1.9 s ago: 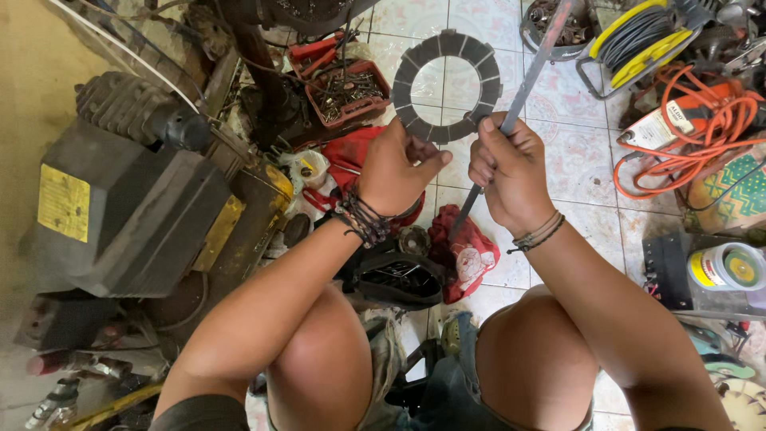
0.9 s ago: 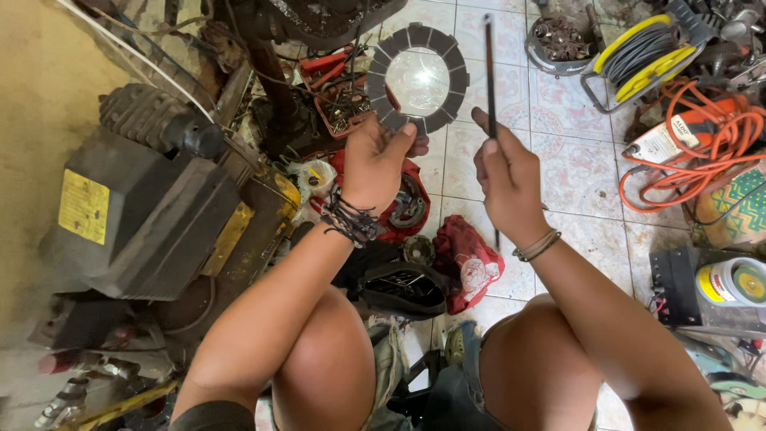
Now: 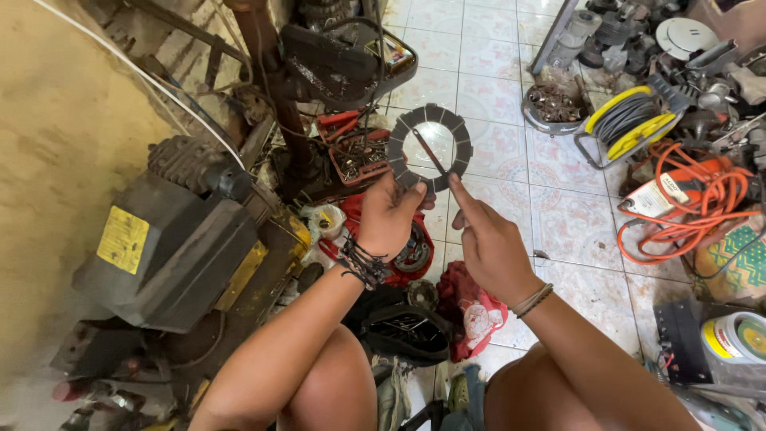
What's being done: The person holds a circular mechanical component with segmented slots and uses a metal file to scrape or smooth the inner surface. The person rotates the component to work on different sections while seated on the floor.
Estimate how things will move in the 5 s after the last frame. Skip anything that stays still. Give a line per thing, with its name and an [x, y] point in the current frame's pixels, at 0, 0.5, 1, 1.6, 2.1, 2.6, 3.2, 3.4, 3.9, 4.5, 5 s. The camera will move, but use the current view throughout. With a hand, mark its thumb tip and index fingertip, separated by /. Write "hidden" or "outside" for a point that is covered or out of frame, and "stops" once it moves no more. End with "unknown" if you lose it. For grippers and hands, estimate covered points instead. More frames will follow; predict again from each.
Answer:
segmented clutch plate ring: [429, 148] [427, 171] [418, 171] [416, 173] [410, 171] [413, 172] [406, 168] stops
thin metal hacksaw blade: [436, 162] [427, 182] [423, 203] stops
left hand: [419, 184]/[426, 186] [416, 206]/[420, 209] [405, 203]/[412, 208] [404, 210]/[413, 217] [399, 206]/[407, 211] [401, 207]/[410, 211] [393, 203]/[405, 205] [398, 208]/[408, 214] [391, 202]/[404, 207] stops
right hand: [473, 225]/[453, 179] [468, 252]/[450, 209] [460, 260]/[439, 221] stops

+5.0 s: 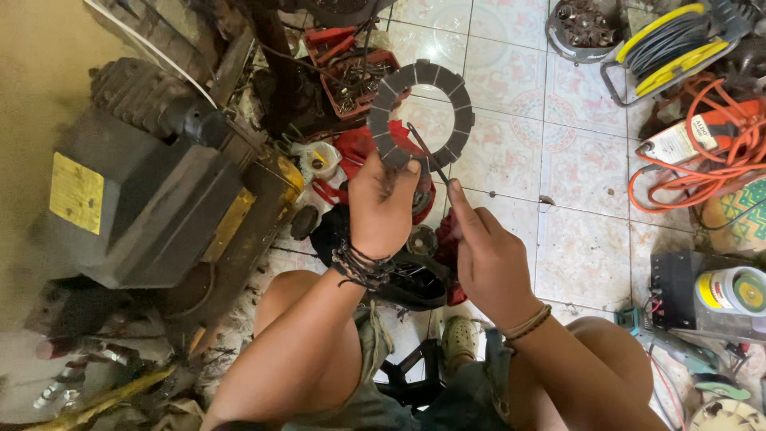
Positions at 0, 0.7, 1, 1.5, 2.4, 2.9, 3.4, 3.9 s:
thin metal hacksaw blade: [436, 164] [434, 162] [435, 161] [435, 163] [430, 154] [430, 168] [430, 165] [425, 152]
left hand: [402, 161]/[413, 168] [402, 158]/[415, 166] [404, 162]/[413, 168] [400, 156]/[412, 162] [404, 162]/[417, 172] [394, 153]/[406, 153] [400, 157]/[408, 160] [399, 159]/[412, 167]

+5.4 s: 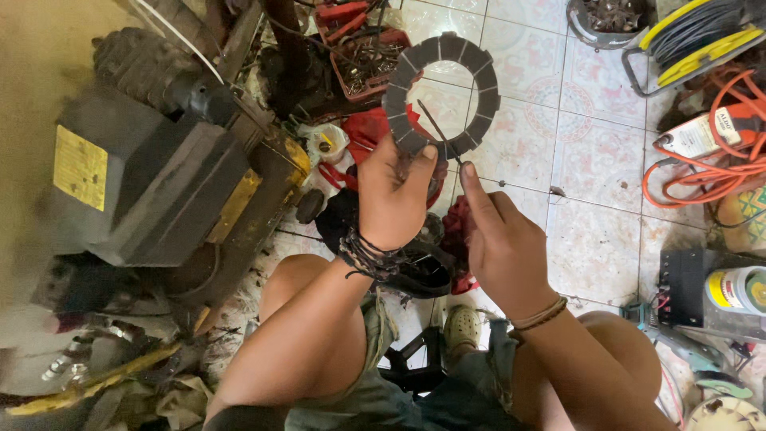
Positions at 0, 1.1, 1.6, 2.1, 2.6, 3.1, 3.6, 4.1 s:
segmented clutch plate ring: [442, 96] [419, 89] [435, 97] [448, 96] [438, 94] [429, 92] [442, 105] [417, 94]
thin metal hacksaw blade: [445, 141] [443, 155] [437, 133] [466, 142] [453, 143] [446, 149] [441, 139] [444, 158]
left hand: [418, 148]/[428, 153] [396, 134]/[413, 143] [415, 147]/[424, 148] [428, 138]/[441, 142] [420, 142]/[432, 144] [409, 134]/[426, 136] [422, 150]/[429, 158] [401, 143]/[412, 149]
right hand: [490, 216]/[467, 170] [486, 219]/[461, 179] [482, 210]/[458, 164] [499, 221]/[484, 167] [489, 217]/[473, 167] [486, 219]/[463, 169] [476, 213]/[457, 162] [481, 223]/[458, 172]

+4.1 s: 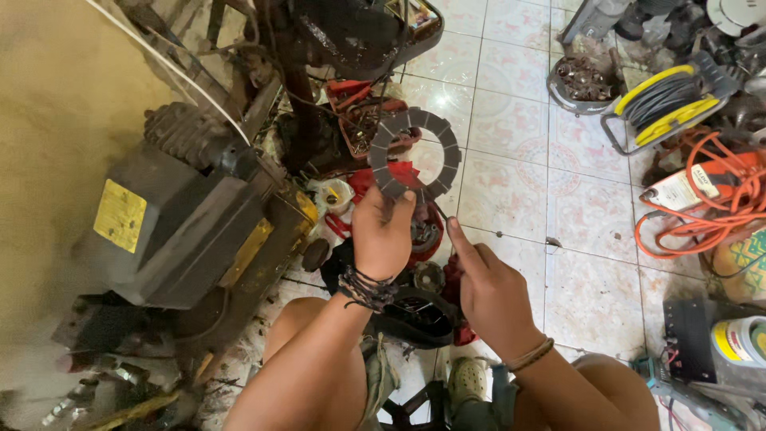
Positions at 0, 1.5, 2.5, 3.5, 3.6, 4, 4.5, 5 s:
segmented clutch plate ring: [414, 156] [424, 159] [402, 146] [432, 150] [433, 154] [431, 156] [429, 154] [439, 165]
thin metal hacksaw blade: [438, 208] [437, 202] [437, 213] [474, 192] [478, 190] [452, 193] [447, 197] [443, 196]
left hand: [400, 196]/[410, 201] [406, 196]/[416, 204] [393, 186]/[401, 193] [412, 190]/[425, 193] [415, 190]/[429, 190] [422, 195]/[434, 187] [416, 189]/[428, 194] [424, 206]/[427, 211]
right hand: [474, 266]/[451, 221] [478, 265]/[454, 222] [470, 269]/[450, 229] [505, 257]/[489, 213] [507, 258]/[493, 212] [492, 260]/[470, 213] [486, 264]/[464, 217] [482, 261]/[458, 217]

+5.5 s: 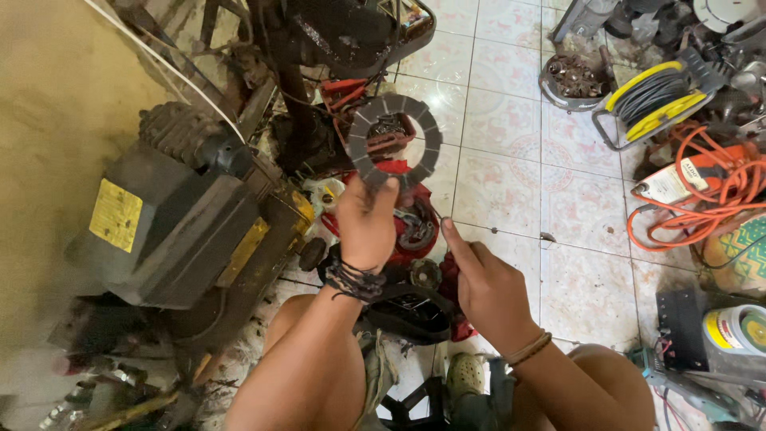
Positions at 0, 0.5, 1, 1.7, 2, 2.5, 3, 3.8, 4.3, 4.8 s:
segmented clutch plate ring: [395, 142] [382, 128] [431, 149] [422, 149] [420, 148] [413, 146] [412, 151] [401, 137] [420, 145] [415, 147]
thin metal hacksaw blade: [434, 211] [454, 194] [457, 189] [446, 198] [441, 201] [433, 201] [433, 203] [445, 197] [445, 192] [438, 199]
left hand: [389, 181]/[397, 182] [368, 171]/[381, 174] [408, 185]/[422, 193] [407, 189]/[415, 188] [407, 185]/[415, 190] [402, 183]/[412, 192] [401, 190]/[411, 197] [388, 178]/[399, 185] [400, 186]/[412, 191] [401, 185]/[411, 188]
right hand: [470, 262]/[444, 223] [492, 257]/[471, 217] [493, 250]/[475, 207] [485, 259]/[463, 217] [482, 260]/[458, 219] [474, 259]/[448, 219] [471, 258]/[446, 220] [483, 255]/[463, 215] [484, 252]/[462, 211] [479, 258]/[453, 218]

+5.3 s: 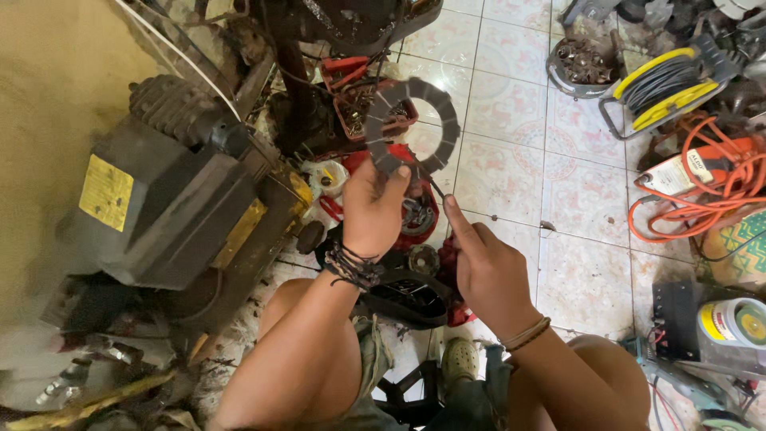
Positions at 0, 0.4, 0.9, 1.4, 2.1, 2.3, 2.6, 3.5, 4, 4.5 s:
segmented clutch plate ring: [412, 128] [407, 128] [419, 131] [434, 142] [414, 136] [411, 129] [411, 126] [445, 147] [483, 158] [477, 158]
thin metal hacksaw blade: [433, 186] [435, 193] [457, 175] [455, 178] [435, 189] [434, 187] [430, 182] [545, 191] [526, 197] [525, 192]
left hand: [399, 167]/[410, 175] [395, 168]/[404, 176] [400, 167]/[411, 176] [406, 174]/[414, 187] [404, 172]/[412, 175] [402, 172]/[407, 170] [398, 169]/[404, 169] [418, 173]/[421, 187] [398, 160]/[425, 175] [437, 196]/[438, 202]
right hand: [473, 245]/[447, 201] [474, 250]/[447, 207] [495, 242]/[473, 196] [495, 244]/[473, 199] [476, 252]/[452, 209] [472, 251]/[450, 207] [469, 245]/[446, 204] [525, 192]/[522, 165] [513, 195]/[499, 194] [509, 194]/[496, 195]

